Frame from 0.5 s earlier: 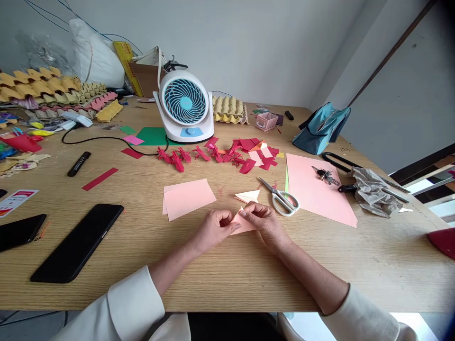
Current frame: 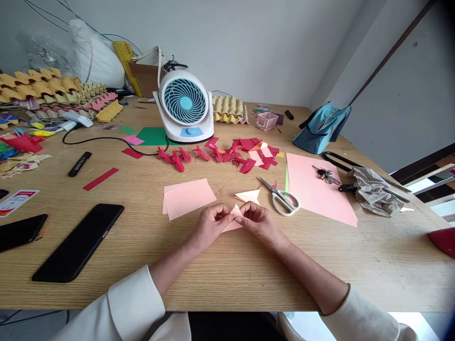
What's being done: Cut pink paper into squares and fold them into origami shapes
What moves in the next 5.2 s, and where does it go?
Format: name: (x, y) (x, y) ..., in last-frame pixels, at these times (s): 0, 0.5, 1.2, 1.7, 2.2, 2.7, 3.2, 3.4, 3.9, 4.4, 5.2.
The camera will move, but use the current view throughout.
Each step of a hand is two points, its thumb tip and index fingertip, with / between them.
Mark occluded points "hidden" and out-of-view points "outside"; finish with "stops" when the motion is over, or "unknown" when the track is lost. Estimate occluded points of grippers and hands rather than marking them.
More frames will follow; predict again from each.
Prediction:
folded pink paper triangle: (235, 219) (233, 220) (234, 218) (234, 220) (233, 225) (233, 223) (242, 215) (242, 215) (244, 212) stops
left hand: (237, 214)/(230, 223) (239, 215)/(236, 218) (239, 219)/(237, 223) (240, 218)/(233, 225) (237, 215)/(235, 217) (222, 196)/(225, 203) (238, 217)/(228, 225) (236, 217)/(229, 225) (232, 210)/(228, 218) (231, 208)/(227, 214) (225, 200)/(226, 206)
right hand: (237, 218)/(240, 217) (235, 217)/(241, 221) (235, 223)/(243, 229) (234, 223)/(244, 230) (233, 224)/(243, 230) (232, 225)/(243, 229) (237, 215)/(246, 219) (241, 210)/(248, 219) (251, 202)/(256, 213) (249, 202)/(254, 211) (250, 202)/(250, 213)

